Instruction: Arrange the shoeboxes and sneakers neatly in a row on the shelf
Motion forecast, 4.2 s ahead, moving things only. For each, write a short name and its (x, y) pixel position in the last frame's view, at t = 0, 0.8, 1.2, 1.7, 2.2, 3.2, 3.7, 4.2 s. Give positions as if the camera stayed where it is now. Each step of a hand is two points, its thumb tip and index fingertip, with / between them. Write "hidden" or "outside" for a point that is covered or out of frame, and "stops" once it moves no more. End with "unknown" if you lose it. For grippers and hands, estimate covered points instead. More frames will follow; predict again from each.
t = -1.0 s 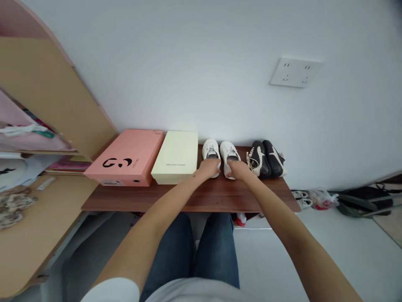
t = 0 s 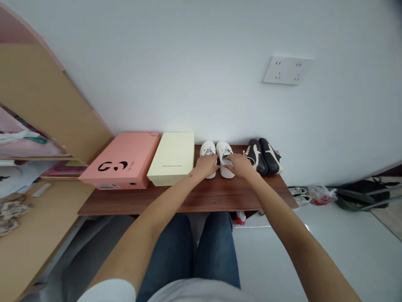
pink shoebox: (121, 160) (121, 160) (121, 160) (121, 160) (121, 160) (121, 160) (121, 160) (108, 157)
left hand: (219, 168)/(217, 162) (261, 176)/(254, 170) (261, 172)/(257, 168) (259, 173)/(258, 169) (261, 171)/(260, 165) (120, 217)/(122, 213) unknown
right hand: (226, 166)/(228, 161) (273, 170)/(278, 168) (268, 172)/(272, 165) (269, 172)/(269, 165) (267, 169)/(267, 163) (170, 265)/(166, 249) (131, 174)/(139, 175) (127, 200)/(129, 204)

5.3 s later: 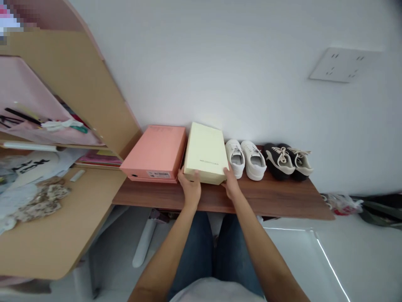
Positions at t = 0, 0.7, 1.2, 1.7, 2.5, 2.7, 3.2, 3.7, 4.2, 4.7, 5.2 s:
cream shoebox: (206, 154) (205, 154) (207, 157) (207, 157) (207, 157) (207, 157) (207, 157) (207, 157) (209, 157) (212, 158) (212, 159)
white sneaker: (253, 160) (254, 158) (260, 158) (261, 160) stops
black sneaker with white stripe: (278, 160) (278, 160) (278, 160) (278, 160) (280, 159) (292, 162) (280, 158) stops
black sneaker with white stripe: (296, 162) (296, 162) (296, 162) (296, 162) (310, 159) (314, 156) (300, 158) (297, 159) stops
left hand: (196, 172)/(184, 167) (222, 186)/(230, 183) (247, 170)/(244, 167) unknown
right hand: (223, 171)/(225, 163) (251, 176)/(253, 169) (263, 170)/(267, 172) (272, 171)/(270, 173) (312, 166)/(315, 168) (322, 167)/(317, 168) (316, 172)/(319, 176) (226, 180)/(224, 173) unknown

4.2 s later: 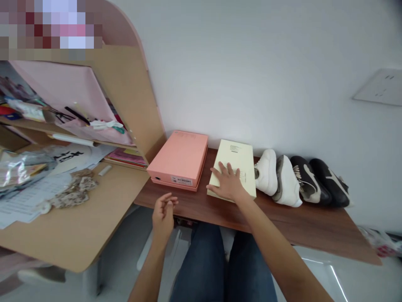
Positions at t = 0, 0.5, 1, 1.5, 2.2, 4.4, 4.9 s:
left hand: (171, 202)/(170, 196) (144, 202)/(143, 197) (142, 175)/(143, 173) (147, 155)/(155, 159) (157, 154)/(163, 158) (158, 154)/(168, 155) (167, 170)/(172, 171)

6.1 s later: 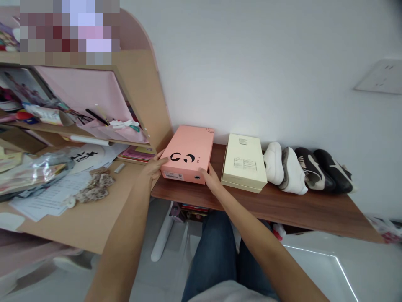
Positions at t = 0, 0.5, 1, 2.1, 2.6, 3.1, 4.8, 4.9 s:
cream shoebox: (244, 162) (244, 162) (244, 162) (241, 159) (239, 159) (242, 160) (233, 158) (236, 159)
left hand: (172, 161)/(170, 150) (171, 158)/(171, 152) (188, 148)/(181, 136) (227, 159)/(219, 154) (239, 163)/(230, 151) (223, 169)/(226, 169) (226, 164)/(216, 155) (231, 166)/(220, 154)
right hand: (199, 170)/(202, 161) (199, 169)/(210, 159) (222, 163)/(222, 153) (262, 171)/(254, 171) (253, 165)/(244, 158) (261, 164)/(264, 155) (253, 171)/(251, 167) (260, 173)/(259, 167)

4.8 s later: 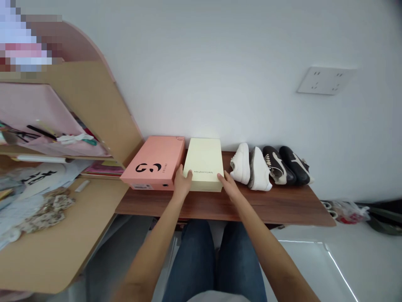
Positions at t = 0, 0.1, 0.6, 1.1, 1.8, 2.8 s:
left hand: (192, 171)/(183, 162) (196, 172)/(186, 161) (244, 181)/(232, 169) (247, 179)/(241, 172) (245, 180)/(244, 173) (292, 184)/(281, 173)
right hand: (219, 175)/(220, 170) (225, 176)/(227, 170) (260, 185)/(270, 178) (262, 185)/(264, 176) (259, 183)/(260, 174) (303, 174)/(306, 175)

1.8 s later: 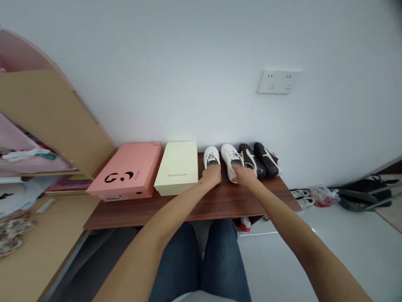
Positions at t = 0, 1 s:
left hand: (219, 179)/(219, 172) (262, 178)/(253, 169)
right hand: (233, 180)/(234, 172) (272, 168)/(276, 167)

